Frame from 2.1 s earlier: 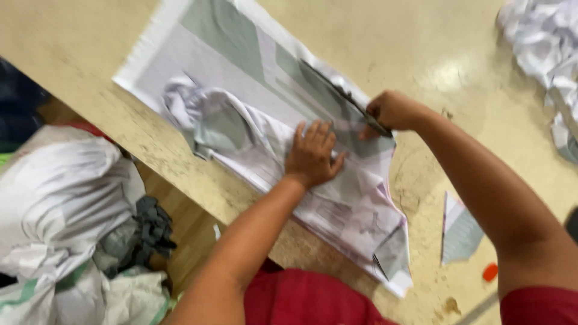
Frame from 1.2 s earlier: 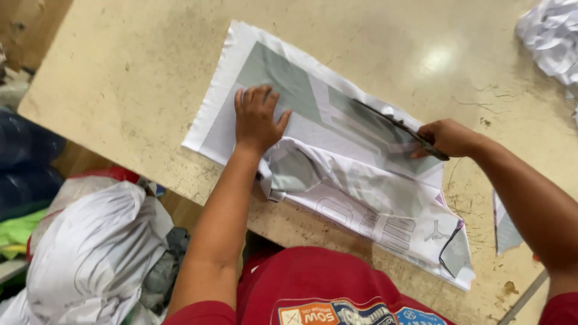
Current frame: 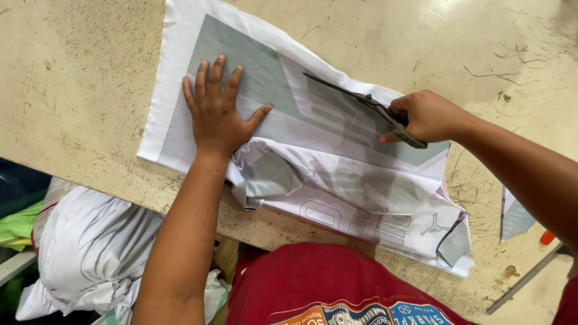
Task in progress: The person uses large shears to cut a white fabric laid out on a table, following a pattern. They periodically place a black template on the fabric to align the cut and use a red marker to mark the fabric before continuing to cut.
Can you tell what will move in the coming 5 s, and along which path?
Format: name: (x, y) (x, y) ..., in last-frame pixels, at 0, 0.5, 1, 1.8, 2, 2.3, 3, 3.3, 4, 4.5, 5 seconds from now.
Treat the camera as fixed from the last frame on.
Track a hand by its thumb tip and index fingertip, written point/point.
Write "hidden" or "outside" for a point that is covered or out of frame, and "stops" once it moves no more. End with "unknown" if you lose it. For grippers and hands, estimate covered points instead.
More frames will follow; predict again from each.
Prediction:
large dark metal shears: (371, 103) (393, 111) (375, 103) (351, 92) (352, 91) (348, 91) (315, 75) (312, 69) (292, 57) (276, 50) (258, 39)
right hand: (381, 145)/(408, 131) (405, 150)/(425, 137) (381, 141)/(413, 127) (361, 132)/(386, 119) (370, 126)/(384, 120) (360, 130)/(380, 117) (325, 118)/(354, 103) (336, 110)/(349, 105) (322, 89)/(330, 86) (292, 89)/(320, 75) (274, 81)/(301, 66)

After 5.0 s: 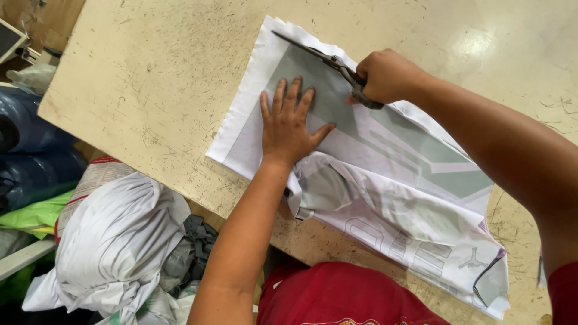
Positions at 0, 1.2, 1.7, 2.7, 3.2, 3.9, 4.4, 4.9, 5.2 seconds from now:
large dark metal shears: (334, 64) (380, 219) (235, 245) (205, 226) (206, 205) (217, 180) (227, 160) (239, 143) (244, 129)
white and grey printed fabric: (359, 167) (366, 173) (366, 173) (314, 189) (306, 184) (322, 186) (325, 187) (334, 184) (347, 172)
left hand: (333, 124)/(311, 88) (313, 116)/(297, 95) (217, 159)/(217, 149) (211, 163)/(214, 159) (210, 162)/(208, 160) (209, 161)/(211, 160) (211, 162)/(212, 158) (218, 160)/(221, 157) (220, 159)/(224, 155)
right hand: (342, 102)/(369, 91) (357, 261)/(364, 252) (216, 284)/(226, 287) (187, 252)/(190, 257) (183, 221)/(187, 228) (190, 192)/(196, 205) (200, 176)/(207, 188) (214, 159)/(220, 168) (217, 146)/(226, 157)

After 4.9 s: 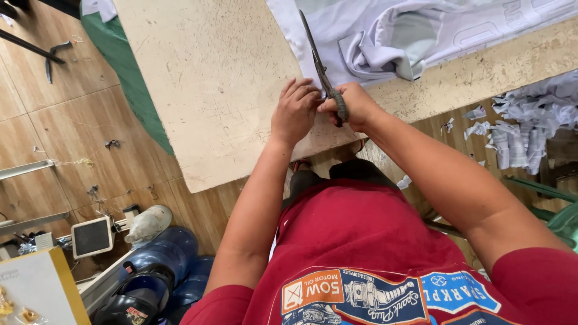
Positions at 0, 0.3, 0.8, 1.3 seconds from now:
large dark metal shears: (322, 72) (318, 54) (316, 46) (305, 29)
white and grey printed fabric: (411, 34) (411, 14) (411, 6) (424, 4)
right hand: (316, 104)/(326, 106) (312, 88)/(323, 92) (306, 77)/(320, 80) (299, 62)/(312, 65)

